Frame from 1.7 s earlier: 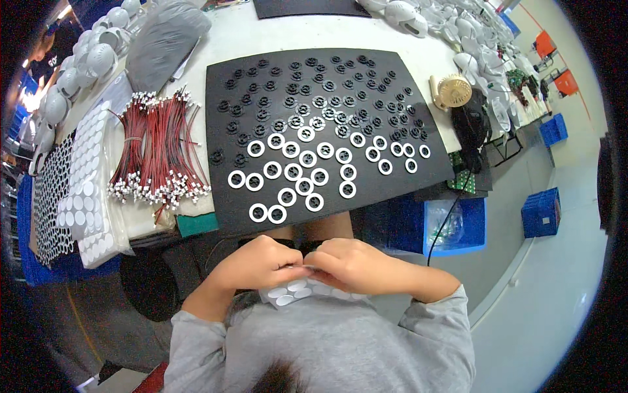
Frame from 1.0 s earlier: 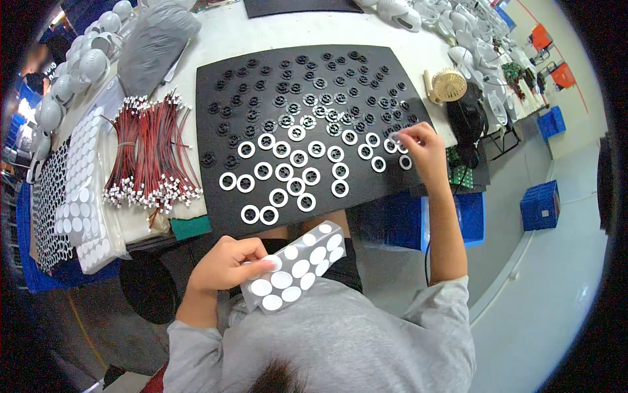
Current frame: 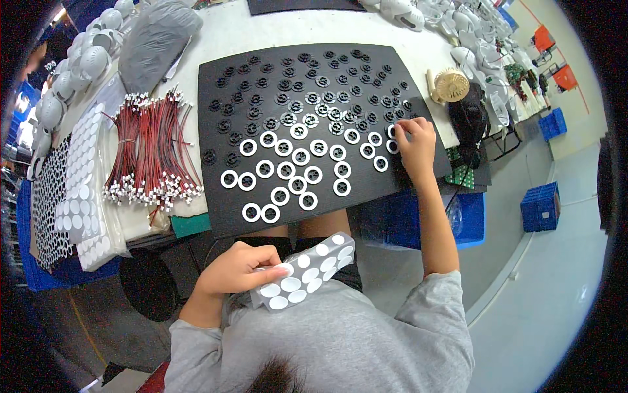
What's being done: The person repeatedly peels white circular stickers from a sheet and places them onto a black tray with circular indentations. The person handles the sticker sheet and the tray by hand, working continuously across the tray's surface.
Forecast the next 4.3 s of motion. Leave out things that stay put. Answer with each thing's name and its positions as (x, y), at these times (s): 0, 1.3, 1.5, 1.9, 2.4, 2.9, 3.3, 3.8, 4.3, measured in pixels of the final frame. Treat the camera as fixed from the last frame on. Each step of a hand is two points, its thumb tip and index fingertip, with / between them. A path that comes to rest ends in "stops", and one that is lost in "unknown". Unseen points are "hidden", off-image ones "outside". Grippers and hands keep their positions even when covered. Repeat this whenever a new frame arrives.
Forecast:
sheet of white round stickers: (305, 272) (304, 275) (304, 275) (304, 275) (305, 275) (310, 277) (311, 279) (324, 250) (320, 256)
left hand: (286, 273)/(275, 273) (287, 278)/(276, 276) (288, 278)/(276, 276) (287, 277)/(276, 274) (288, 279)/(277, 277) (294, 279)/(282, 277) (302, 261)/(302, 256) (288, 238)/(289, 245) (287, 254)/(286, 256)
right hand: (398, 128)/(400, 126) (392, 125)/(395, 123) (392, 125)/(396, 122) (396, 126)/(397, 122) (392, 136)/(393, 131) (361, 191)/(361, 173) (311, 269)/(308, 257) (363, 216)/(367, 208) (408, 124)/(410, 121)

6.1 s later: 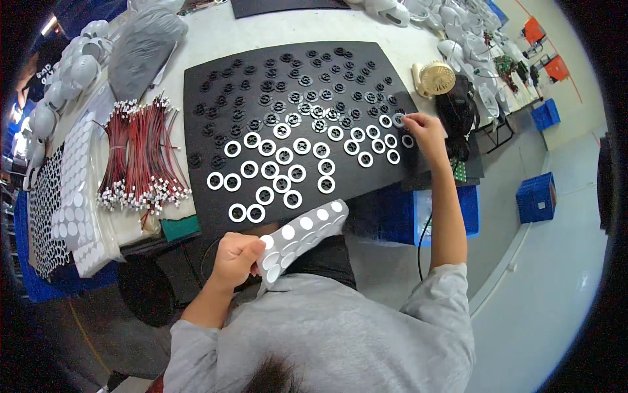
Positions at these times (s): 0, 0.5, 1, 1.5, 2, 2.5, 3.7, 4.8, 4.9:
sheet of white round stickers: (300, 240) (300, 240) (300, 242) (299, 244) (298, 244) (297, 244) (298, 243) (293, 266) (299, 267)
left hand: (261, 240)/(261, 264) (260, 243)/(261, 267) (262, 246)/(264, 268) (264, 247)/(264, 269) (265, 247)/(265, 270) (265, 249)/(265, 271) (270, 251)/(267, 272) (308, 280)/(297, 236) (309, 275)/(297, 248)
right hand: (406, 120)/(405, 120) (405, 115)/(405, 114) (403, 118)/(404, 114) (401, 118)/(402, 112) (400, 119)/(400, 115) (401, 121)/(401, 115) (390, 133)/(392, 125) (310, 264)/(313, 250) (315, 266)/(318, 251)

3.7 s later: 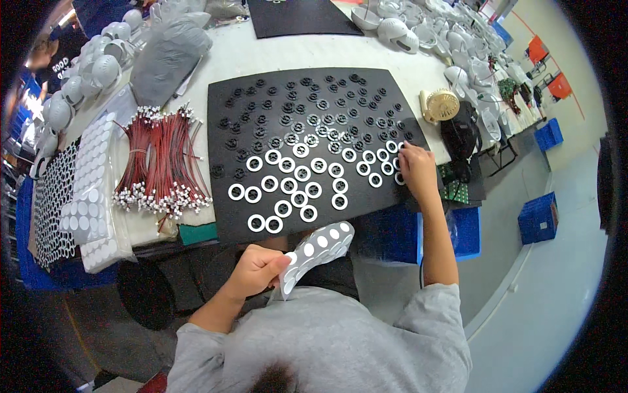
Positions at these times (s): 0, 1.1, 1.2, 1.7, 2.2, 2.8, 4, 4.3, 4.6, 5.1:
sheet of white round stickers: (314, 253) (310, 273) (315, 274) (299, 285) (291, 278) (292, 284) (292, 289) (299, 280) stops
left hand: (288, 258)/(282, 279) (322, 286)/(316, 244) (324, 282)/(315, 256) (315, 282)/(293, 275) (301, 277)/(277, 276) (308, 285)/(283, 280) (318, 289)/(305, 271) (308, 287)/(293, 272) (299, 282)/(285, 270) (303, 286)/(292, 272)
right hand: (400, 157)/(401, 149) (326, 271)/(329, 259) (330, 273)/(333, 259) (350, 265)/(347, 256) (425, 145)/(422, 145) (423, 145)/(424, 145) (321, 273)/(313, 260) (334, 259)/(332, 251) (413, 138)/(412, 139) (416, 130)/(414, 132)

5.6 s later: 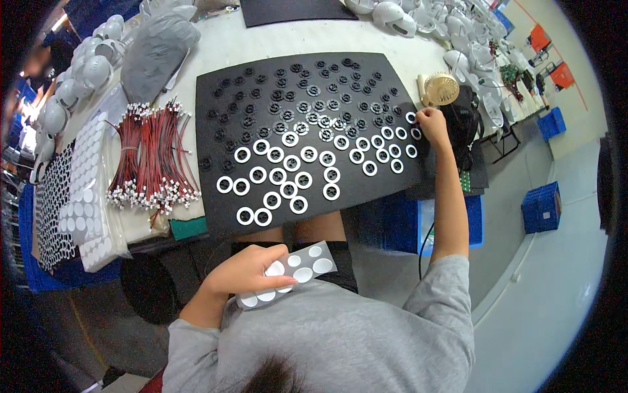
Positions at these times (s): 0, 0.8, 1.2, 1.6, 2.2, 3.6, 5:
sheet of white round stickers: (286, 273) (287, 277) (292, 277) (297, 259) (301, 260) (293, 258) (282, 265)
left hand: (296, 283)/(285, 268) (299, 291)/(288, 269) (308, 288)/(290, 268) (301, 263)/(292, 249) (295, 273)/(286, 269) (277, 264)/(268, 265) (297, 269)/(293, 258)
right hand: (417, 113)/(418, 117) (415, 114)/(416, 113) (408, 121)/(414, 113) (295, 270)/(284, 241) (349, 225)/(346, 219) (345, 184)/(346, 179) (299, 257)/(299, 248)

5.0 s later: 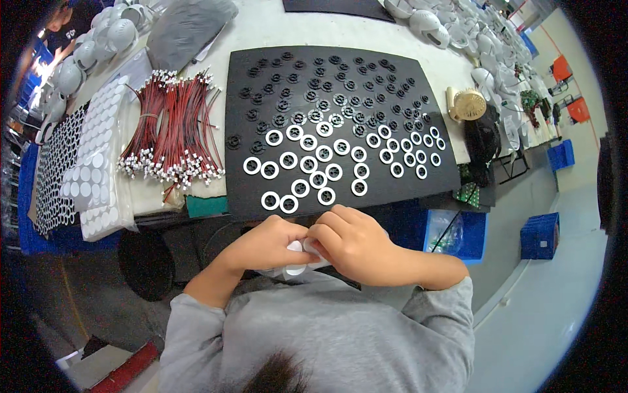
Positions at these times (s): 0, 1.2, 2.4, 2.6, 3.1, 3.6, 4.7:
sheet of white round stickers: (302, 255) (321, 249) (325, 277) (335, 280) (321, 261) (322, 261) (285, 246)
white ring sticker: hidden hidden hidden (332, 248) (411, 125) stops
left hand: (317, 261)/(312, 249) (311, 268)/(298, 252) (317, 275)/(328, 226) (310, 280)/(321, 232) (297, 270)/(304, 233) (300, 269)/(305, 238) (253, 244)/(251, 224)
right hand: (322, 249)/(324, 240) (402, 125)/(406, 125) (334, 264)/(332, 253) (352, 243)/(359, 235) (418, 124)/(420, 131) (415, 124)/(417, 128) (332, 245)/(327, 220)

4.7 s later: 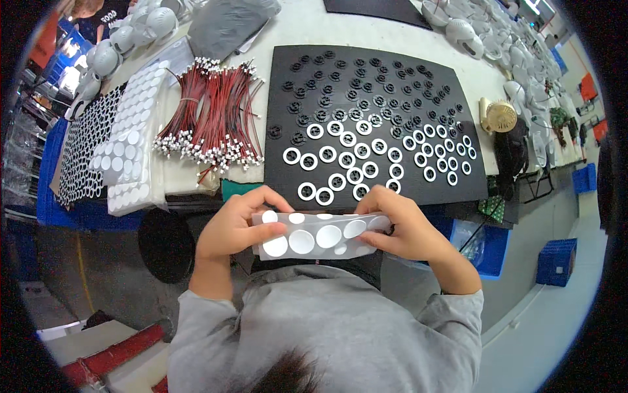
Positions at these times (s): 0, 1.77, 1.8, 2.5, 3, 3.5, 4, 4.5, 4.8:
sheet of white round stickers: (316, 236) (305, 247) (307, 246) (321, 250) (335, 252) (344, 253) (332, 254) (333, 251) (338, 254)
left hand: (285, 230)/(285, 211) (308, 239)/(299, 241) (309, 240)/(300, 242) (327, 255)/(318, 245) (338, 261)/(327, 249) (344, 254)/(335, 246) (328, 251)/(318, 254) (328, 250)/(319, 251) (333, 255)/(323, 255)
right hand: (362, 239)/(360, 215) (459, 134)/(458, 132) (459, 133)/(458, 132) (461, 130)/(461, 127) (443, 143)/(442, 136) (367, 255)/(370, 245) (469, 138)/(470, 137) (465, 123)/(465, 123) (464, 124)/(465, 125)

